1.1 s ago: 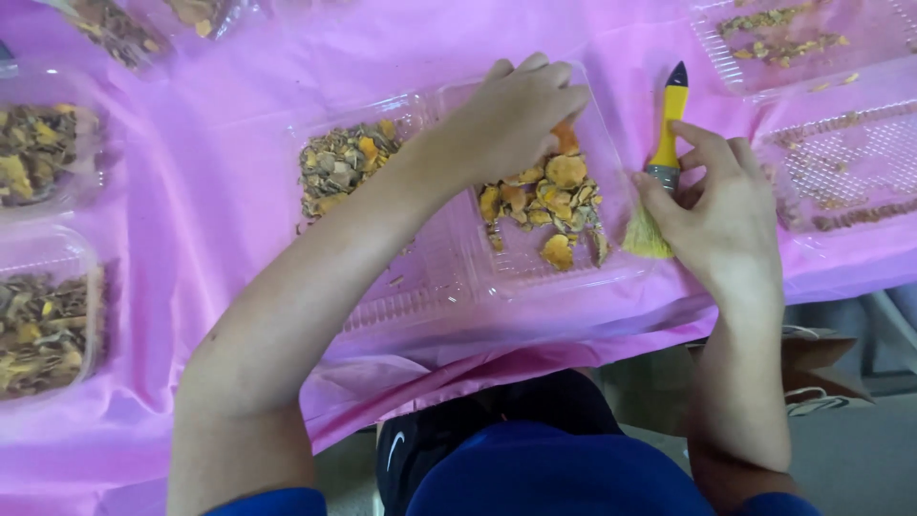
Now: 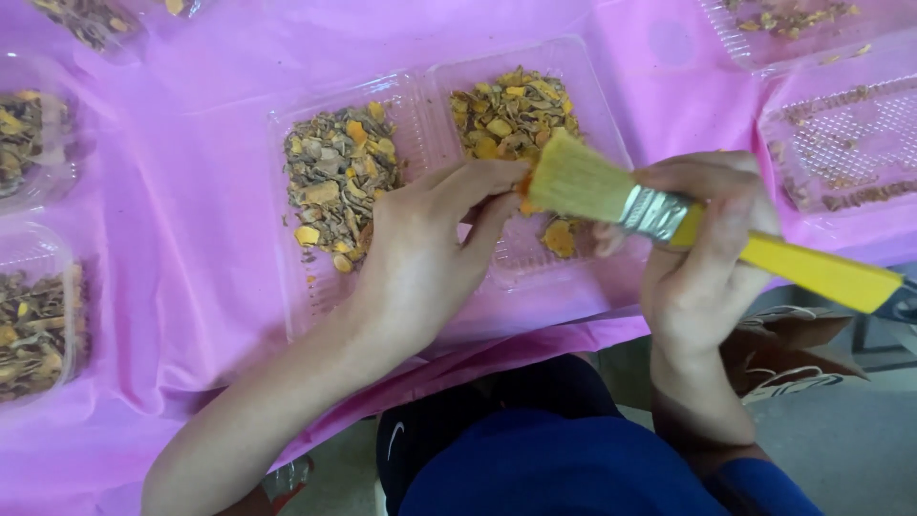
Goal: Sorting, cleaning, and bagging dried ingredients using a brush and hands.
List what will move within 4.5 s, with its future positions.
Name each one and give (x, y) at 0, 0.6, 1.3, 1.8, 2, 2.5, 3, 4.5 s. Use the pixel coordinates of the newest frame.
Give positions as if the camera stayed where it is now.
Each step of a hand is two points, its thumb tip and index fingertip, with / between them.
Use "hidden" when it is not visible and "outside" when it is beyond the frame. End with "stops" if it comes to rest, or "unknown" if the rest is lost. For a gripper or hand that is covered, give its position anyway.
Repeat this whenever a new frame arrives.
yellow-handled paintbrush: (721, 236) (731, 242) (733, 226) (860, 190) (872, 208) (830, 219) (815, 221) (806, 210)
orange dried slice: (526, 189) (524, 180) (537, 211) (502, 147) (524, 175) (506, 197) stops
left hand: (505, 196)/(522, 173) (508, 201)/(515, 147) (522, 191)/(515, 155) (476, 147)/(496, 134) (514, 158)/(531, 110) (540, 234)/(561, 86) (544, 196)/(567, 141) unknown
right hand: (714, 208)/(632, 203) (706, 196)/(649, 190) (715, 176)/(636, 208) (893, 159)/(790, 158) (907, 181)/(812, 179) (867, 185)/(769, 195) (844, 181)/(751, 196) (794, 172)/(746, 193)

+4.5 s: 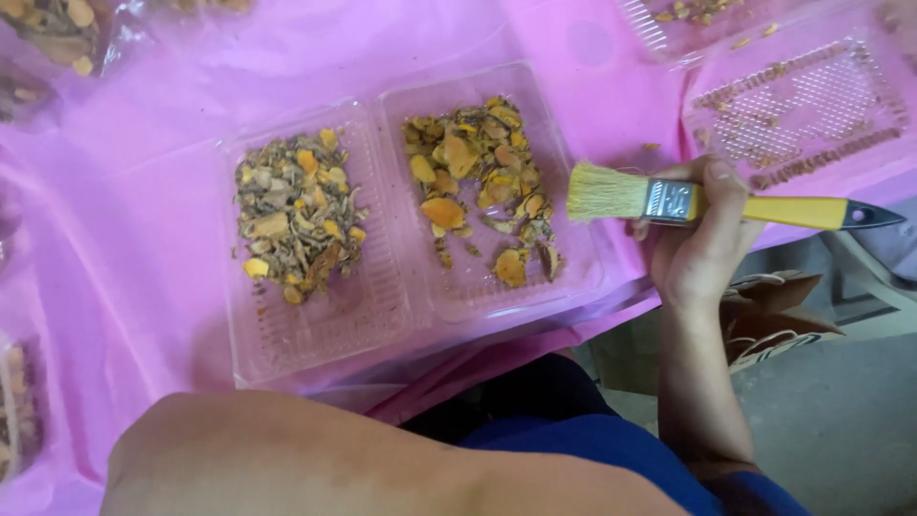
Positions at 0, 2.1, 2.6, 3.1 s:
yellow-handled paintbrush: (731, 206) (729, 226) (727, 228) (720, 232)
right hand: (714, 170)/(674, 194) (715, 187)/(667, 203) (713, 189)/(664, 205) (706, 195)/(663, 211)

